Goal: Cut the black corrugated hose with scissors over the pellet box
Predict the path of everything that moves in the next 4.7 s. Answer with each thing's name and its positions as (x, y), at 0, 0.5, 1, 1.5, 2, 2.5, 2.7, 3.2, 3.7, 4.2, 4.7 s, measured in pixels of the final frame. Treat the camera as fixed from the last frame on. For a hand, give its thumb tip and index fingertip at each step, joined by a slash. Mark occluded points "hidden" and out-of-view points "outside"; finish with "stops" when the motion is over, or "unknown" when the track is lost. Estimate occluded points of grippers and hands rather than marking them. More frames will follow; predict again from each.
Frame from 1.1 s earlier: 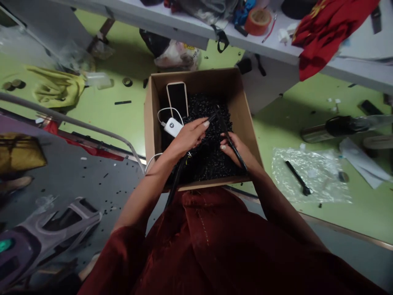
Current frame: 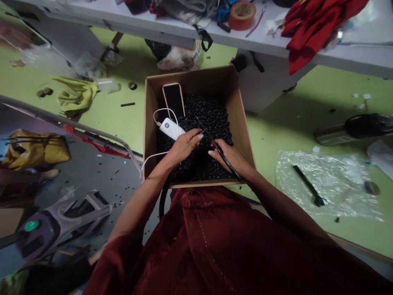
black corrugated hose: (169, 178) (175, 171) (175, 171) (176, 167) stops
black-handled scissors: (217, 147) (216, 147) (215, 147) (222, 142) (218, 143) (216, 145) stops
left hand: (202, 136)/(205, 135) (203, 137)/(204, 141) (201, 137)/(200, 141) (196, 135)/(197, 136) (198, 132)/(198, 130) (200, 133)/(201, 131) (200, 134)/(201, 134) stops
right hand: (210, 153)/(210, 147) (216, 154)/(213, 149) (215, 153)/(212, 149) (217, 147)/(217, 147) (213, 148)/(215, 146) (212, 150)/(212, 145) (212, 150)/(212, 145) (211, 152)/(211, 147) (212, 151)/(213, 149) (218, 152)/(215, 150) (219, 153)/(216, 150)

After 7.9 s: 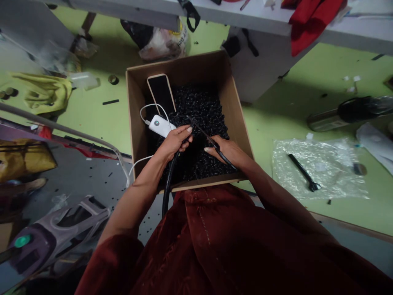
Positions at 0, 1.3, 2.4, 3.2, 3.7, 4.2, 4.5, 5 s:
left hand: (194, 129)/(195, 131) (196, 134)/(197, 138) (196, 136)/(197, 139) (198, 135)/(196, 139) (196, 134)/(195, 138) (198, 140)/(201, 137) (196, 135)/(199, 129) (191, 135)/(192, 133)
right hand: (207, 150)/(209, 143) (215, 148)/(213, 146) (215, 149)/(214, 146) (212, 148)/(212, 145) (213, 147)/(212, 143) (214, 143)/(214, 139) (212, 145)/(212, 140) (211, 147)/(211, 143)

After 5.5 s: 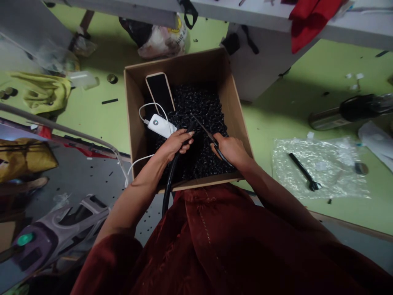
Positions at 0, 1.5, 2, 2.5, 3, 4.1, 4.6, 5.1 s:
black-handled scissors: (213, 141) (206, 144) (209, 143) (213, 139) (214, 133) (212, 140) stops
left hand: (193, 133)/(192, 135) (197, 136)/(196, 141) (197, 133)/(200, 137) (194, 132)/(196, 137) (194, 129)/(198, 133) (193, 130)/(196, 134) stops
right hand: (213, 145)/(215, 142) (205, 150)/(210, 145) (208, 149)/(214, 145) (208, 145)/(215, 142) (210, 141)/(209, 136) (204, 151)/(205, 141) stops

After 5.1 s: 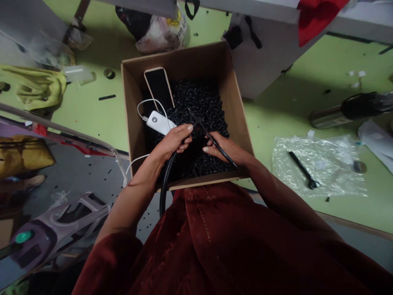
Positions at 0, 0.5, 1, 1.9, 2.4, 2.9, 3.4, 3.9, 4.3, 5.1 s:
left hand: (195, 126)/(194, 132) (196, 127)/(197, 133) (194, 126)/(197, 132) (191, 132)/(194, 131) (193, 130)/(195, 133) (196, 134)/(199, 128) (198, 139)/(198, 134) (194, 130)/(193, 132) (191, 124)/(194, 130) (190, 122)/(198, 127)
right hand: (204, 150)/(204, 139) (206, 147)/(206, 142) (211, 146)/(208, 143) (213, 140)/(212, 139) (207, 150)/(206, 146) (212, 142)/(211, 137) (210, 145)/(210, 140) (209, 146)/(208, 141) (208, 148)/(207, 143) (212, 141)/(210, 135)

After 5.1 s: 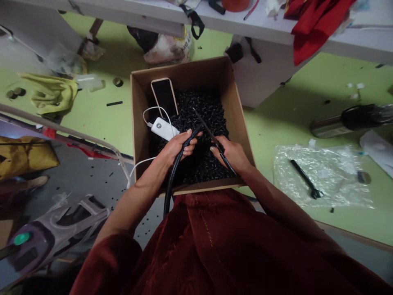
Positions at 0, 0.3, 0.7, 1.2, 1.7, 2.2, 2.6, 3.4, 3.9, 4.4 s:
black corrugated hose: (174, 170) (177, 171) (183, 172) (183, 172) (179, 173) (176, 174) (174, 174) stops
left hand: (193, 129)/(201, 134) (192, 129)/(198, 130) (200, 140)/(205, 136) (201, 142)/(204, 138) (199, 141)/(203, 138) (200, 137)/(201, 137) (194, 129)/(198, 132) (198, 136)/(202, 135) stops
right hand: (214, 148)/(213, 141) (215, 146)/(214, 140) (214, 147)/(214, 141) (216, 147)/(214, 141) (214, 148)/(213, 142) (215, 147)/(215, 140) (210, 152)/(210, 141) (208, 158)/(208, 147) (212, 154)/(209, 148) (217, 153)/(212, 150)

